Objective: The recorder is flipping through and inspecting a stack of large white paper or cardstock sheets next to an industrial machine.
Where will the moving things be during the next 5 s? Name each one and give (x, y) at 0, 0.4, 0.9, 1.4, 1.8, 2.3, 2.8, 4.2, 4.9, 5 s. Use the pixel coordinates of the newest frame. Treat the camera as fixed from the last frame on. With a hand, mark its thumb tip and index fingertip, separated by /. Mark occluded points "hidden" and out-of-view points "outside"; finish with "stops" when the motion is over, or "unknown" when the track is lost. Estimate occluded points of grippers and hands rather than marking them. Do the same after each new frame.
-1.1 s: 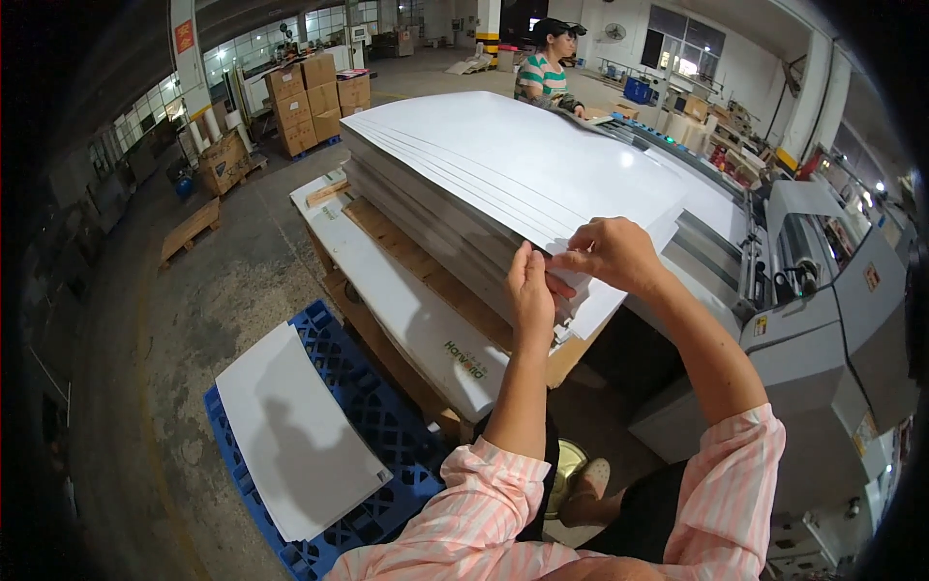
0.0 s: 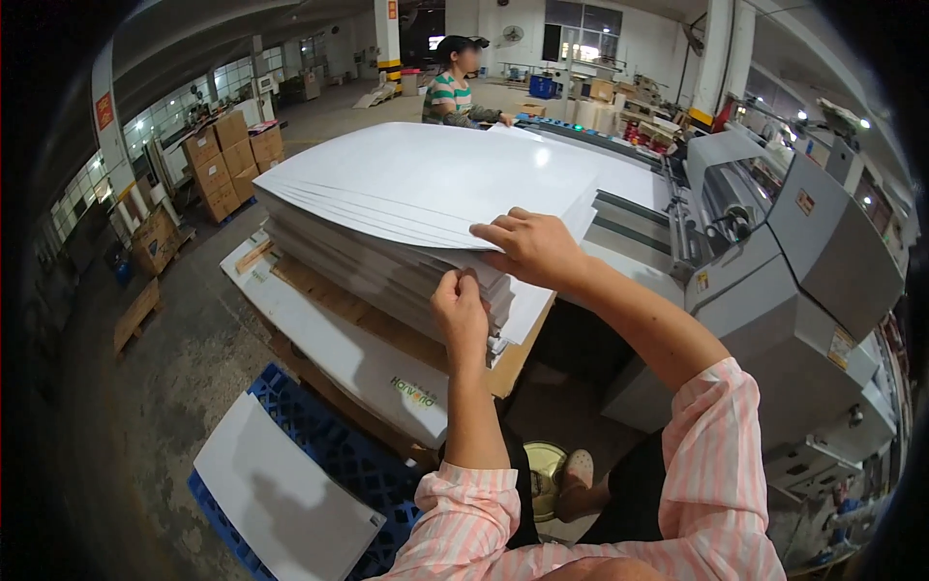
bunch of large white paper sheets: (428, 177) (428, 159) (397, 191) (379, 196) (373, 202) (394, 201) (403, 196) (489, 181) (459, 194) (452, 191)
left hand: (469, 269)/(481, 279) (468, 271)/(479, 281) (485, 275)/(484, 280) (485, 255)/(484, 245) (493, 269)/(483, 252) (453, 269)/(448, 260) (465, 268)/(432, 265) (437, 262)/(440, 261) (459, 278)/(461, 274) (470, 278)/(472, 274)
right hand: (485, 259)/(484, 244) (483, 202)/(496, 204) (498, 251)/(495, 249) (508, 242)/(499, 233) (507, 236)/(508, 232) (490, 266)/(496, 260) (493, 260)/(488, 247) (472, 245)/(480, 239) (477, 261)/(489, 259) (485, 263)/(496, 262)

